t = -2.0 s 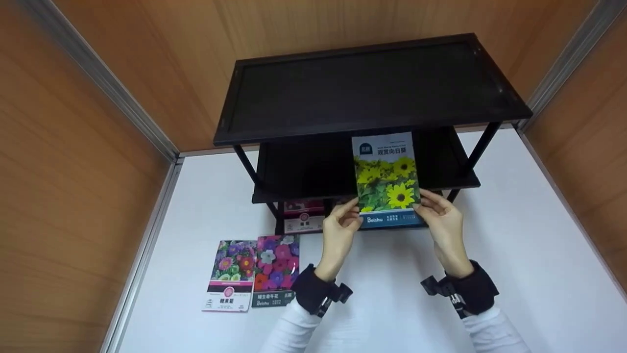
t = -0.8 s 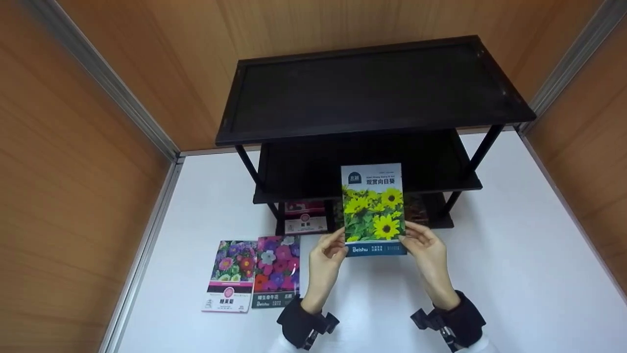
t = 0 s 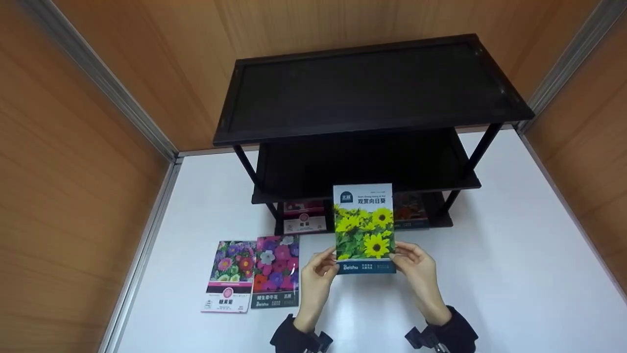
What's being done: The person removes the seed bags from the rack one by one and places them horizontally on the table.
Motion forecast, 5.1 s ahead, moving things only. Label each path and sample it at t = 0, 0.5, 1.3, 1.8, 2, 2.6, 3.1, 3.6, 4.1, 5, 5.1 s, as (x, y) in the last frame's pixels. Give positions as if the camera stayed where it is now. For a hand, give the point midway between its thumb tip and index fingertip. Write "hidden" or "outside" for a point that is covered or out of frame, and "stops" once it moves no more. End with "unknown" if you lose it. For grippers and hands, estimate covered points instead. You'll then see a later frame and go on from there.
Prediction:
yellow sunflower seed packet: (364, 228) (357, 238) (349, 245) (342, 252) (339, 255) (334, 260) (329, 261) (325, 263) (324, 266) stops
left hand: (332, 257) (325, 264) (318, 271) (312, 276) (309, 279) (303, 283) (298, 284) (295, 286) stops
right hand: (390, 250) (382, 259) (372, 264) (365, 270) (361, 272) (355, 276) (350, 275) (345, 278) (343, 281) (342, 287) (342, 288)

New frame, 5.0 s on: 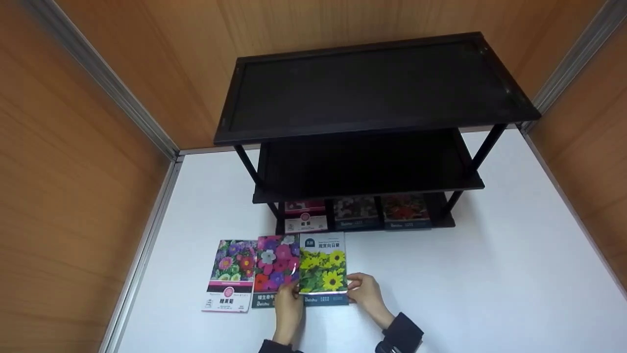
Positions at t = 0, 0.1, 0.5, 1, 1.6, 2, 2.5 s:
left hand: (294, 290) (295, 290) (295, 286) (295, 285) (291, 254) (290, 237) unknown
right hand: (343, 288) (343, 288) (344, 288) (344, 279) (334, 253) (331, 236) unknown

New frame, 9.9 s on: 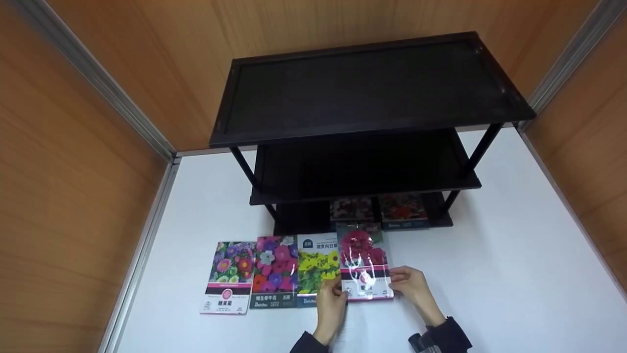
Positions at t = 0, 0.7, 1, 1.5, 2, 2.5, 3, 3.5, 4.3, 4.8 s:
left hand: (338, 287) (339, 289) (339, 291) (342, 291) (342, 292) (341, 291) (345, 287) (341, 270) (333, 237) unknown
right hand: (387, 281) (388, 285) (388, 286) (389, 287) (390, 288) (390, 287) (389, 282) (384, 265) (377, 237) unknown

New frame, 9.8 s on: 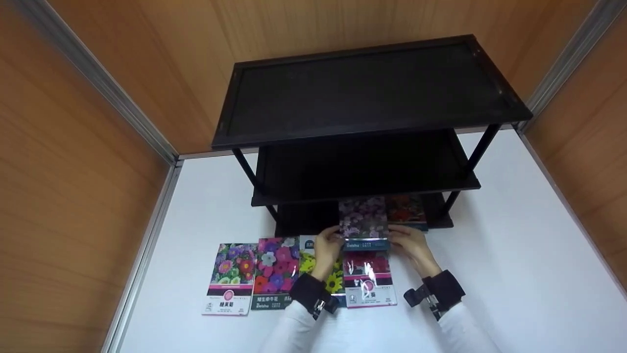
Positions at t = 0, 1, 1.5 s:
pale purple flower seed packet: (364, 222) (379, 228) (387, 232)
left hand: (336, 234) (353, 244) (360, 250)
right hand: (386, 233) (403, 243) (412, 250)

